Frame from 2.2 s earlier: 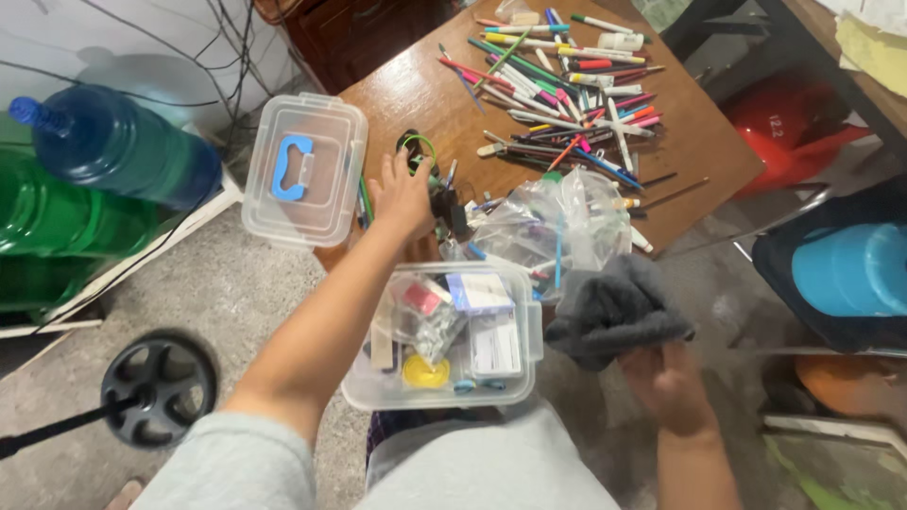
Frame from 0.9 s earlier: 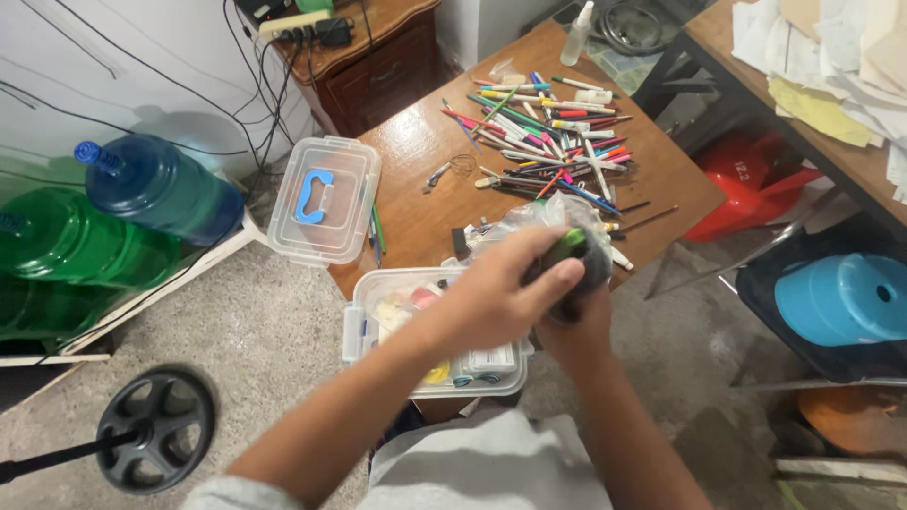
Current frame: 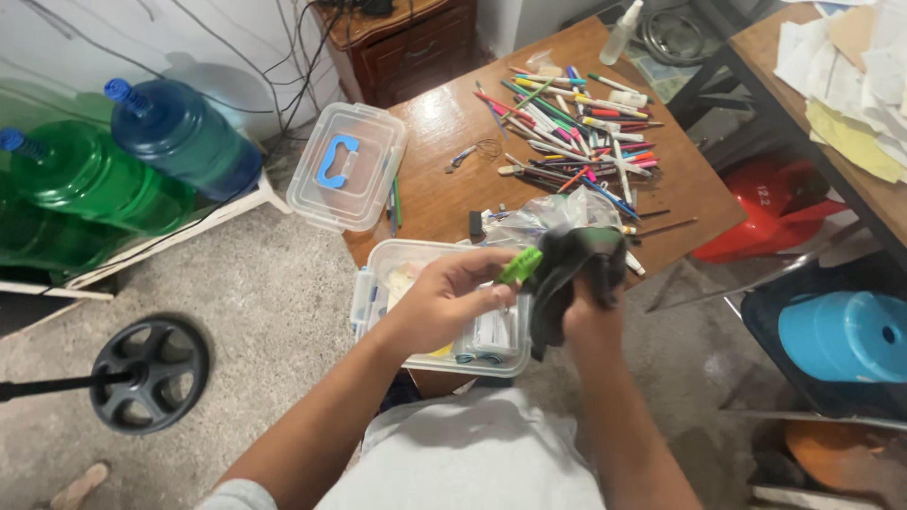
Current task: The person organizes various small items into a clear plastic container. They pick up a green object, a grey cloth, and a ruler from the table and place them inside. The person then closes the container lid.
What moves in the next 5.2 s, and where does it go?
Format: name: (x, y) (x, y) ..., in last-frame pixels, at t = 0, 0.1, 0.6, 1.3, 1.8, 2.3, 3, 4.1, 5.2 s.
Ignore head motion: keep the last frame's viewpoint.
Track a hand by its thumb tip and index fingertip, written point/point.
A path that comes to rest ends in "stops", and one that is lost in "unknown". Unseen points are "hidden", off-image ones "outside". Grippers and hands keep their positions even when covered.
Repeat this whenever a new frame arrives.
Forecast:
black and green lanyard: (546, 259) (540, 260) (543, 267) (509, 287) (510, 287) (491, 279) (472, 278) (515, 260) (464, 296)
dark grey cloth: (575, 280) (582, 275) (542, 288) (530, 292) (536, 298) (514, 296) (511, 294) (560, 281) (600, 319)
left hand: (506, 296)/(526, 265) (500, 296)/(524, 258) (509, 316)/(548, 269) (466, 282)/(509, 276) (472, 276)/(506, 281) (486, 266)/(494, 269) (448, 259)/(464, 267) (499, 303)/(520, 279) (462, 266)/(453, 258)
right hand: (577, 264)/(576, 247) (582, 277)/(587, 253) (513, 297)/(522, 271) (518, 289)/(514, 266) (545, 287)/(532, 276) (484, 312)/(497, 279) (501, 303)/(503, 285) (560, 291)/(573, 256) (625, 305)/(620, 296)

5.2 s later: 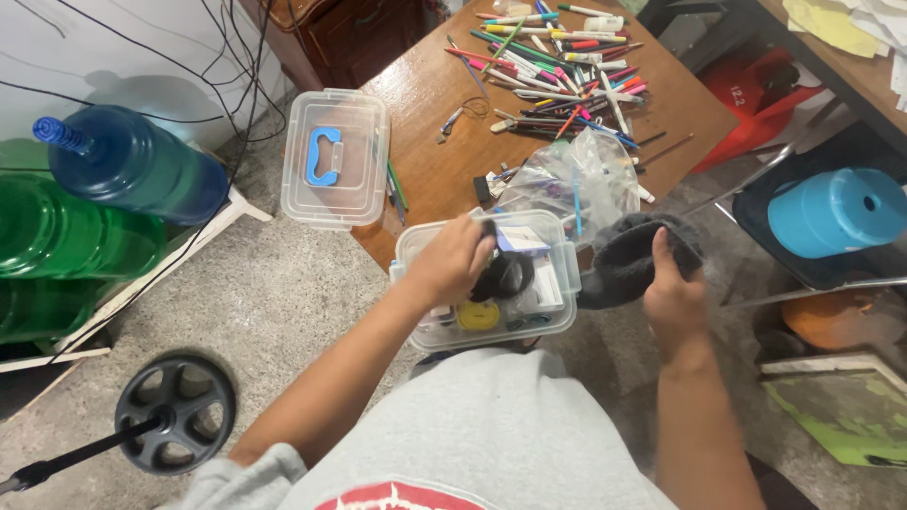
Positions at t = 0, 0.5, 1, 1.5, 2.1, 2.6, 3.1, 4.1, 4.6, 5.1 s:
black and green lanyard: (496, 269) (498, 270) (493, 266) (483, 258) (466, 272) stops
dark grey cloth: (635, 259) (634, 262) (623, 268) (630, 251) (644, 228) (653, 231) (611, 243) (632, 266) (643, 272) (642, 286)
small black rectangular block: (482, 188) (482, 188) (482, 188) (482, 188) hidden hidden (591, 232) (492, 325) stops
small white square case: hidden hidden hidden hidden hidden (485, 186) (485, 186) (485, 186) (493, 175) (499, 236)
left hand: (491, 241)/(479, 235) (508, 300)/(471, 238) (490, 289)/(486, 234) (485, 280)/(479, 239) (483, 184)/(489, 170) (461, 178)/(454, 180) (592, 243)/(594, 237) (476, 197)/(481, 178) (488, 179)/(485, 181) (491, 241)/(490, 249)
right hand: (659, 241)/(649, 233) (660, 247)/(645, 243) (637, 263)/(635, 245) (663, 268)/(652, 237) (685, 246)/(665, 219) (694, 253)/(678, 223) (596, 231)/(570, 242) (694, 241)/(638, 241) (709, 246)/(668, 245) (706, 263)/(667, 267)

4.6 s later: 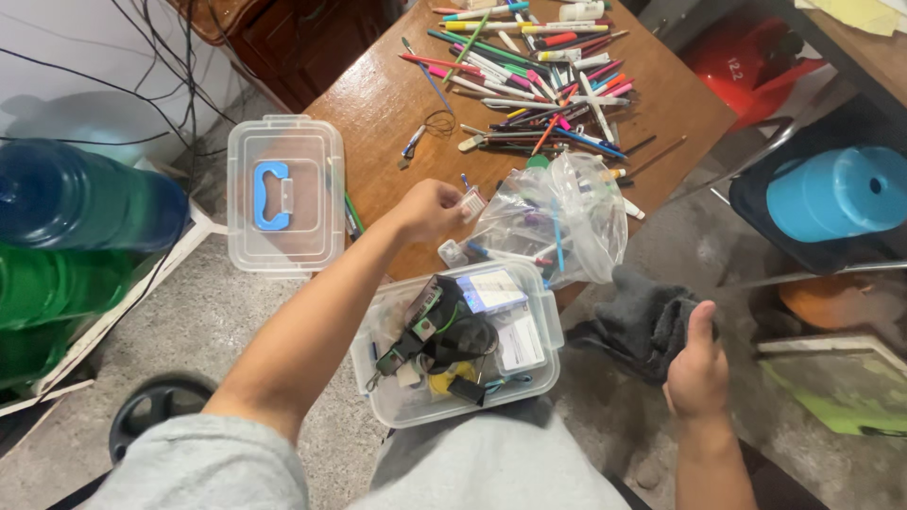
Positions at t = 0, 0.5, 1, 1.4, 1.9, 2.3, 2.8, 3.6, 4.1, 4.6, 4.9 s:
black and green lanyard: (439, 330) (439, 330) (439, 330) (439, 330) (439, 330) (439, 330) (439, 330) (439, 330) (439, 330) (441, 314) (464, 340)
dark grey cloth: (638, 326) (637, 336) (630, 368) (621, 358) (612, 306) (604, 274) (618, 285) (627, 323) (625, 343) (631, 345) (587, 239)
small white square case: (472, 205) (478, 300) (447, 389) (449, 393) (435, 398) stops
small blue and silver item: (469, 184) (469, 184) (469, 184) (469, 184) (469, 184) hidden hidden (458, 296) (495, 337) hidden hidden
left hand: (466, 214)/(463, 213) (469, 311)/(469, 315) (435, 394)/(439, 387) (428, 407)/(434, 411) (450, 270)/(446, 270) (471, 194)/(482, 184) (454, 185)/(451, 181) (450, 284)/(459, 280) (490, 358)/(484, 339) (524, 401)/(509, 342) (513, 298)/(525, 248)
right hand: (710, 304)/(665, 293) (707, 322)/(664, 315) (694, 350)/(648, 336) (676, 339)/(634, 329) (644, 279)/(613, 287) (631, 250)/(607, 262) (656, 264)/(626, 273) (669, 299)/(634, 302) (666, 323)/(633, 325) (658, 320)/(648, 309) (642, 244)/(617, 221)

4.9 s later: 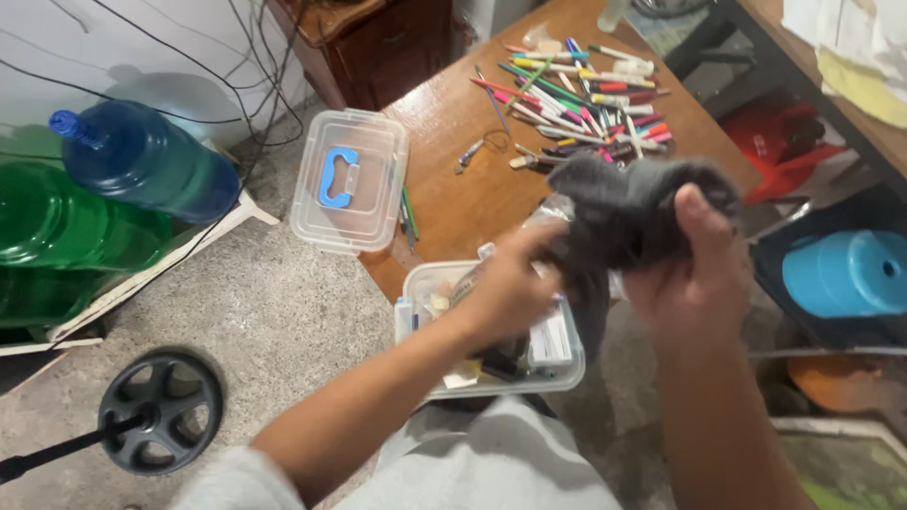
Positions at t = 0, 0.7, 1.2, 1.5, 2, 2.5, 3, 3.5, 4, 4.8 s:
black and green lanyard: (489, 340) (489, 340) (489, 340) (489, 340) (489, 340) (511, 311) (484, 294) (516, 324) (511, 312) (458, 183)
dark grey cloth: (631, 220) (363, 122) (368, 158) stops
small charm with string loop: (475, 150) (475, 150) (459, 179) (466, 174) (516, 219) (532, 313) hidden hidden hidden hidden
left hand: (557, 265)/(573, 222) (370, 123)/(363, 102) (399, 214)/(386, 192) (414, 225)/(400, 202) (493, 246)/(497, 244) (506, 322)/(503, 310) (550, 340)/(546, 324) (521, 312)/(519, 268) (534, 316)/(508, 265) (441, 281)/(408, 265)
right hand: (691, 194)/(669, 180) (485, 158)/(479, 127) (466, 178)/(468, 171) (464, 178)/(473, 176) (516, 203)/(517, 213) (536, 324)/(545, 318) (576, 277)/(582, 252) (560, 337)/(556, 322) (590, 299)/(591, 285) (582, 306)/(592, 300)

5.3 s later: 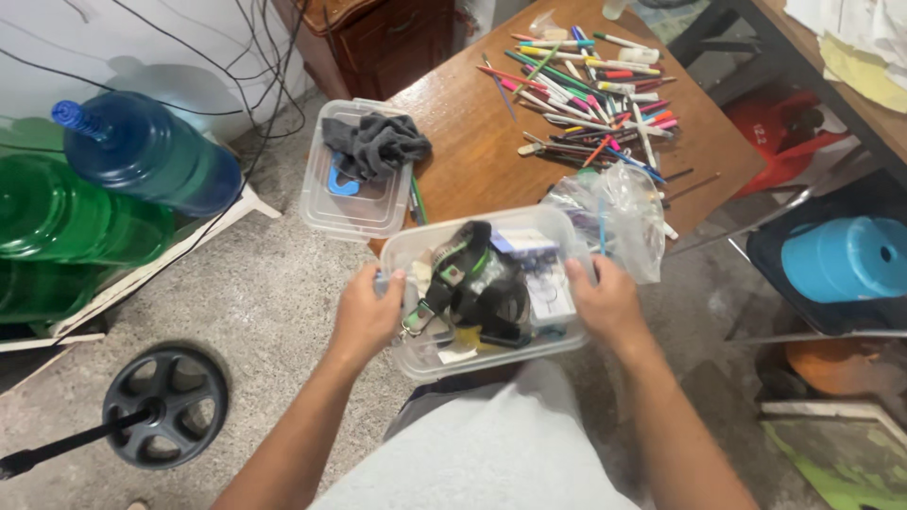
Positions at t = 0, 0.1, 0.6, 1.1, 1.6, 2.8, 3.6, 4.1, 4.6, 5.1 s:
clear plastic container: (486, 290) (481, 270) (470, 168) (471, 171) (478, 170) stops
small clear plastic case: (502, 243) (502, 243) (502, 243) (502, 243) (502, 243) (556, 237) (503, 210) (489, 234) (479, 242) (485, 249)
left hand: (399, 273)/(393, 277) (392, 262)/(385, 263) (411, 204)/(396, 205) (431, 222)/(408, 215) (432, 211)/(406, 206) (432, 219)/(407, 218) (431, 224)/(409, 224) stops
right hand: (572, 263)/(578, 263) (567, 234)/(575, 236) (522, 102)/(533, 107) (510, 106)/(512, 107) (555, 164)/(558, 169) (585, 233)/(557, 223) (516, 203)/(505, 196) (503, 231)/(489, 227) (485, 246)/(477, 238) (583, 248)/(600, 188)

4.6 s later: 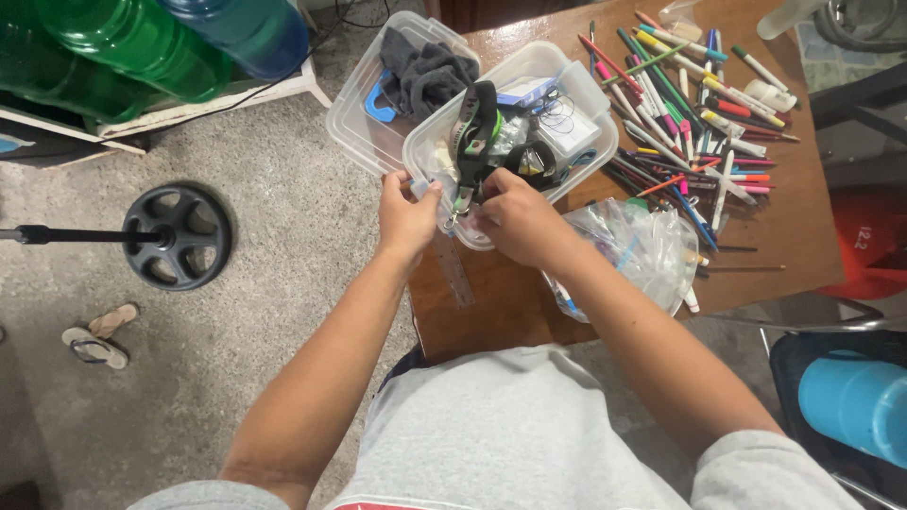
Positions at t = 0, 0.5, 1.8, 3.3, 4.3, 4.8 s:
black and green lanyard: (492, 140) (492, 140) (492, 140) (492, 140) (500, 151) (521, 161)
clear plastic container: (510, 144) (512, 149) (506, 145) (498, 161) (515, 159) (515, 159)
clear zip bag of pens: (628, 258) (612, 269) (559, 304) stops
small black clip-like piece: hidden hidden (596, 212) (610, 168) (525, 206) hidden
left hand: (439, 186)/(418, 174) (440, 183)/(419, 172) (432, 180)/(417, 172) (432, 206)/(412, 198) (517, 223)/(511, 191) (548, 206)/(529, 147)
right hand: (477, 226)/(472, 214) (587, 272)/(634, 217) (584, 231)/(607, 202) (597, 190)/(600, 176) (530, 218)/(521, 196) (677, 241)/(682, 232)

